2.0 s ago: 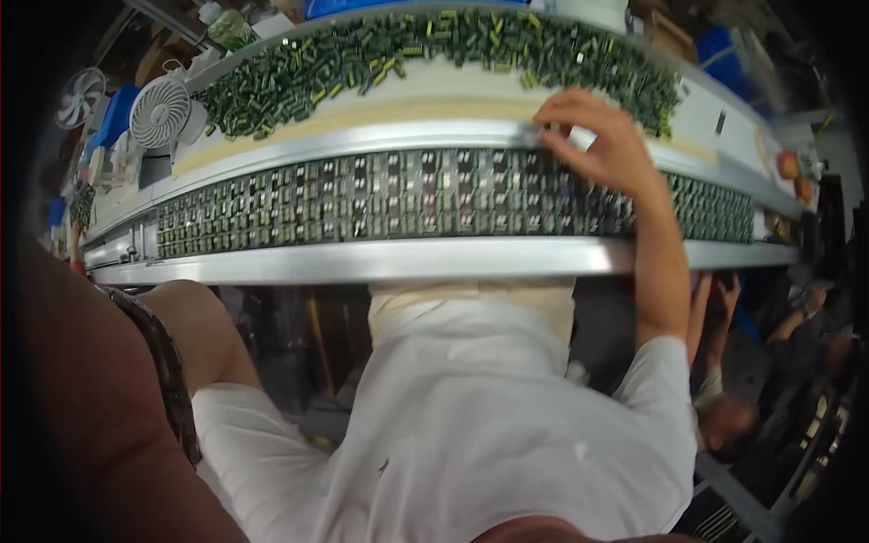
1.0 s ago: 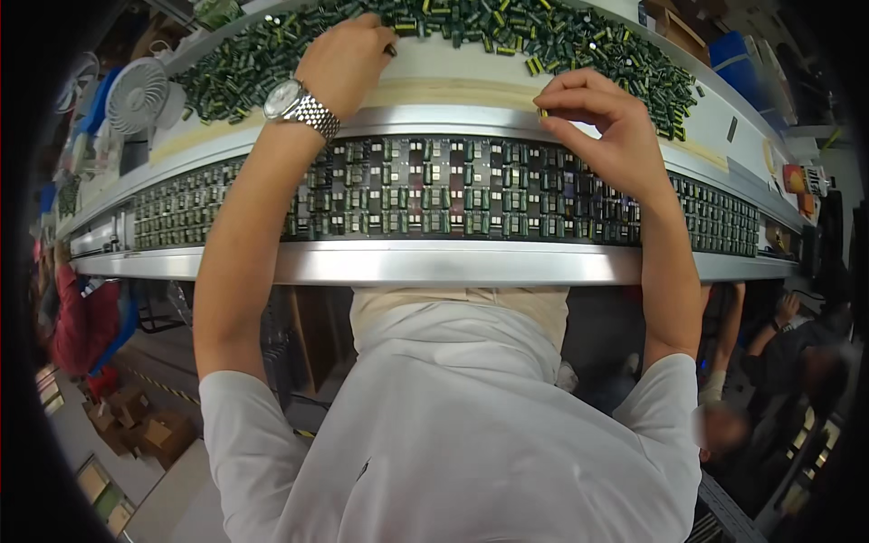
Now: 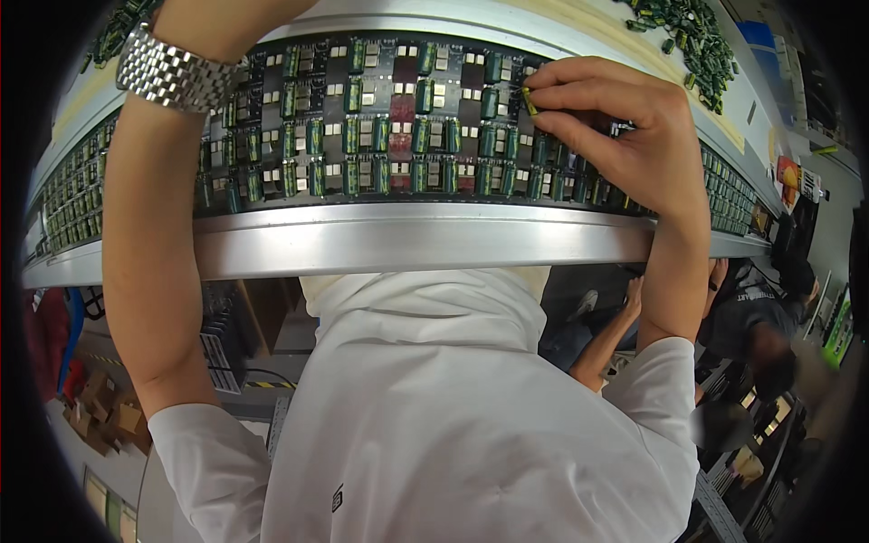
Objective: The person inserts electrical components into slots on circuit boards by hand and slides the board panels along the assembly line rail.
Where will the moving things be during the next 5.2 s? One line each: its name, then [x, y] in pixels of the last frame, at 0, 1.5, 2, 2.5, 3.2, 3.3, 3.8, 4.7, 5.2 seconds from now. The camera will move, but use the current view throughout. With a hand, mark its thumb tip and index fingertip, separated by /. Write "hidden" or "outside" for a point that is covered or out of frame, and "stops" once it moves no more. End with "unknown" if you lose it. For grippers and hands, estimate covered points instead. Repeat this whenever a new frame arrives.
green capacitor: [530, 102] [569, 119] stops
green capacitor: hidden [392, 82] [390, 83] [398, 83] [405, 95] [407, 96] stops
left hand: outside [387, 95]/[402, 58] [388, 96]/[400, 61] [398, 99]/[425, 67] [393, 103]/[422, 81] [397, 110]/[431, 87] outside outside outside

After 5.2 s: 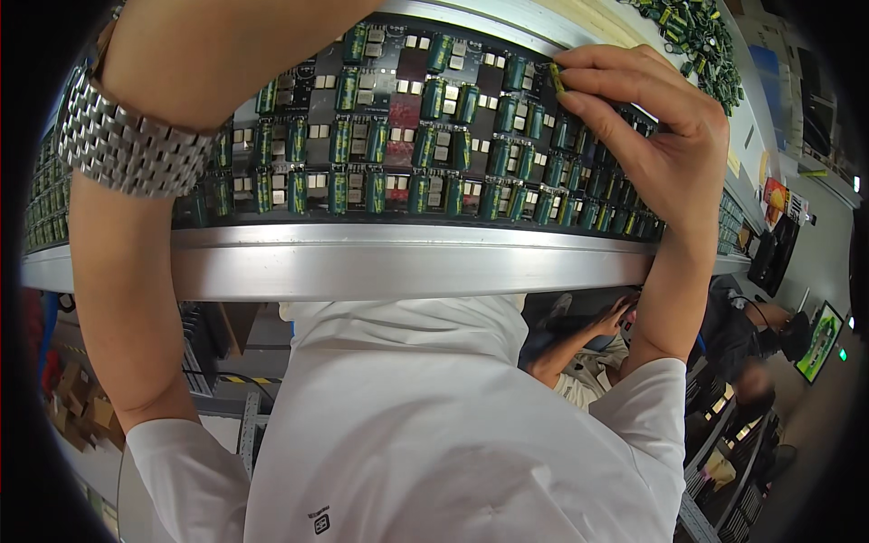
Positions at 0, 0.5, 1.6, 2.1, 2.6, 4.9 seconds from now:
green capacitor: [557, 79] [546, 80] [599, 112] [599, 112] [599, 112] hidden
green capacitor: hidden hidden [480, 55] [436, 44] [442, 49] hidden
left hand: outside outside [440, 55]/[468, 24] [420, 58]/[431, 18] [406, 61]/[427, 29] unknown
right hand: [573, 102]/[568, 77] [571, 104]/[563, 78] [680, 68]/[683, 51] [675, 55]/[680, 38] unknown

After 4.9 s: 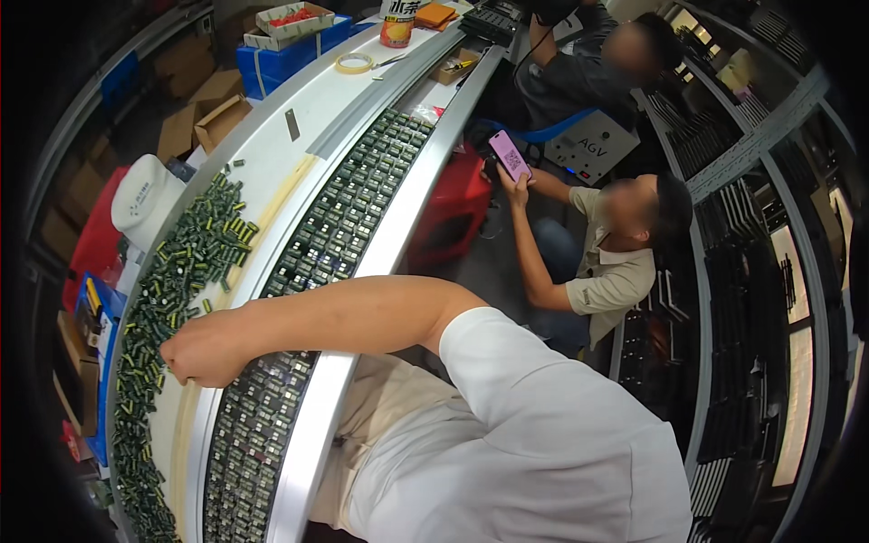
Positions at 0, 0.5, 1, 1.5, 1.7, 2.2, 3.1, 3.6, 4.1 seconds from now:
green capacitor: hidden hidden [237, 391] [255, 396] [256, 394] [253, 396] hidden hidden hidden
circuit board panel: [319, 238] [332, 230] [345, 223] [311, 312] stops
circuit board panel: hidden hidden [294, 430] [263, 459] stops
right hand: [200, 377]/[193, 382] [195, 382]/[183, 378] [246, 390]/[233, 392] [267, 393]/[254, 393] [267, 391]/[252, 392] [265, 392]/[249, 397] [282, 502]/[264, 508] [275, 534]/[274, 527] [273, 528]/[260, 529]

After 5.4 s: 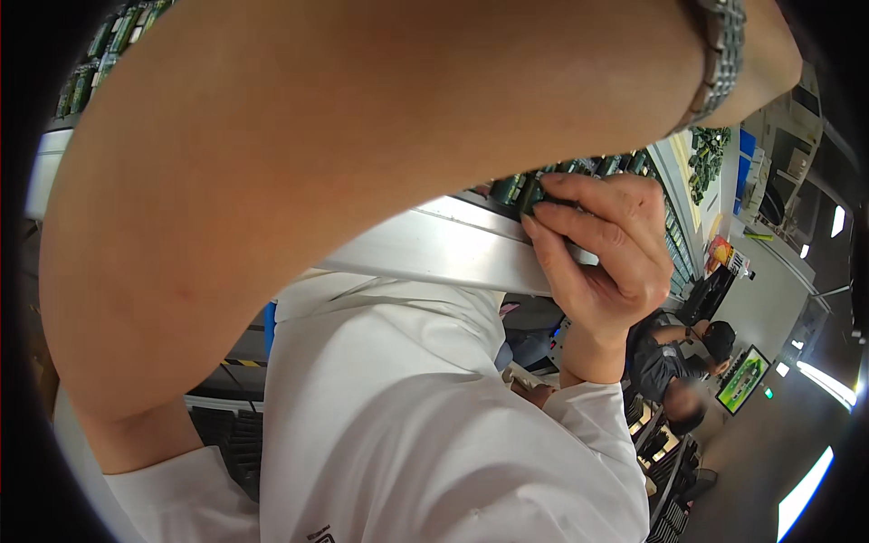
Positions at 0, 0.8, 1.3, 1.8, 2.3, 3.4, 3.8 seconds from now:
green capacitor: [530, 194] hidden hidden [546, 216] stops
green capacitor: hidden hidden [541, 61] [497, 90] [499, 83] hidden hidden
green capacitor: hidden hidden hidden hidden hidden [696, 141] [636, 192]
left hand: [681, 10]/[666, 3] [683, 19]/[670, 11] [613, 103]/[637, 91] [567, 131]/[597, 114] [571, 135]/[606, 124] outside outside
right hand: [527, 223]/[544, 206] [690, 184]/[711, 167] [684, 123]/[685, 108] [697, 123]/[698, 112] [687, 132]/[683, 114] [695, 153]/[696, 132] [633, 207]/[644, 190]

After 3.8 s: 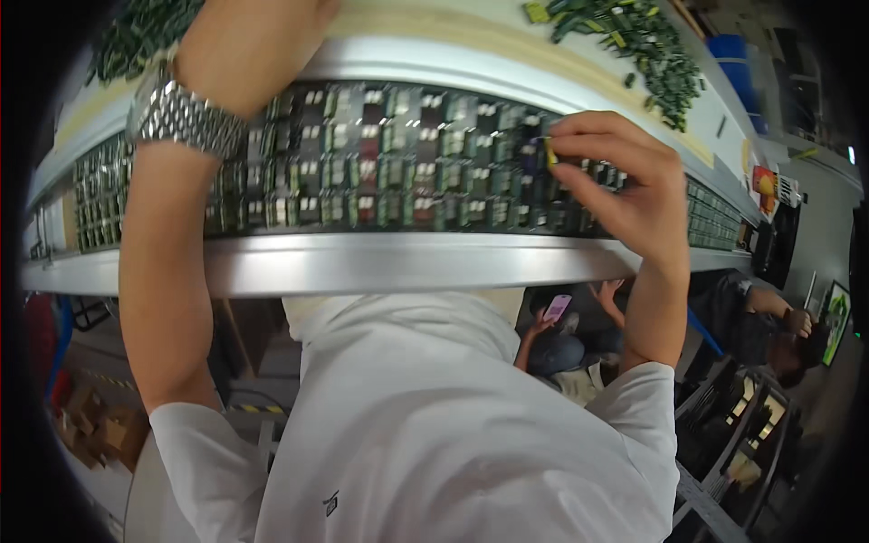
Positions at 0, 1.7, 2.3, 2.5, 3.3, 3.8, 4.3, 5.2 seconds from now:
green capacitor: [550, 151] [518, 155] hidden hidden hidden hidden hidden hidden
green capacitor: hidden hidden [386, 108] [383, 111] [369, 104] [363, 107] stops
green capacitor: hidden hidden hidden hidden hidden [573, 97] [536, 129] [531, 126]
left hand: [319, 5]/outside [396, 4]/outside [435, 123]/[462, 94] [429, 122]/[454, 90] [419, 109]/[450, 84] [439, 134]/[455, 123] outside outside
right hand: [559, 169]/[554, 144] [535, 171]/[531, 151] [617, 77]/[616, 65] [619, 84]/[616, 73] [611, 87]/[609, 66] [581, 107]/[575, 80] [545, 144]/[543, 124] [543, 140]/[542, 122]

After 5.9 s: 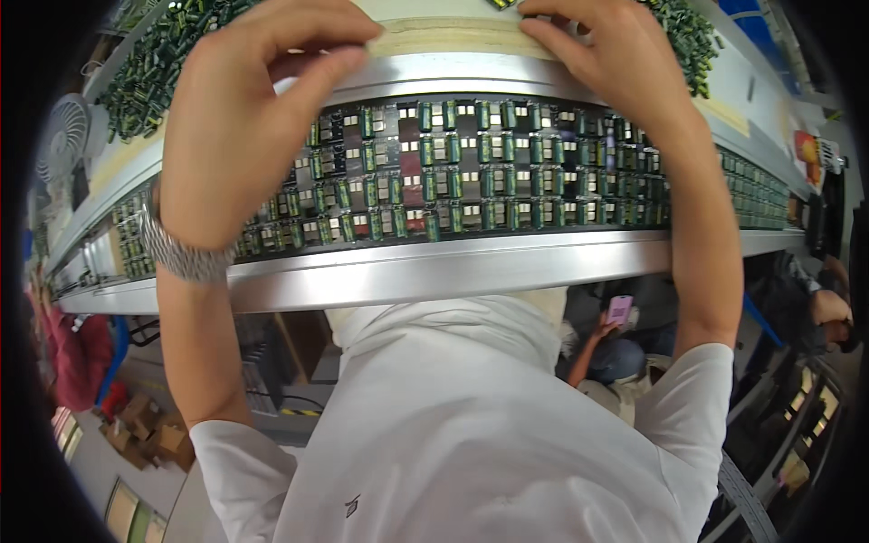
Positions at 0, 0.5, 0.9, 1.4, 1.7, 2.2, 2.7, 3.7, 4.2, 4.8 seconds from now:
green capacitor: [372, 45] [350, 154] [347, 149] [335, 155] [328, 159] [317, 165] [317, 165] hidden hidden hidden
green capacitor: hidden hidden hidden hidden [589, 77] [565, 118] [554, 119] hidden hidden hidden
left hand: [351, 59]/[361, 32] [353, 165]/[358, 131] [366, 165]/[372, 131] [388, 175]/[405, 151] [257, 48]/[252, 31] [251, 51]/[260, 25] [250, 45]/[258, 22] [320, 174]/[322, 142] [321, 172]/[344, 138] [321, 176]/[340, 146]
right hand: [538, 23]/[541, 14] [568, 39]/[567, 26] [566, 44]/[566, 17] [591, 50]/[585, 30] [600, 110]/[589, 84] [578, 134]/[575, 118] [568, 131]/[565, 119] [588, 57]/[587, 41] unknown

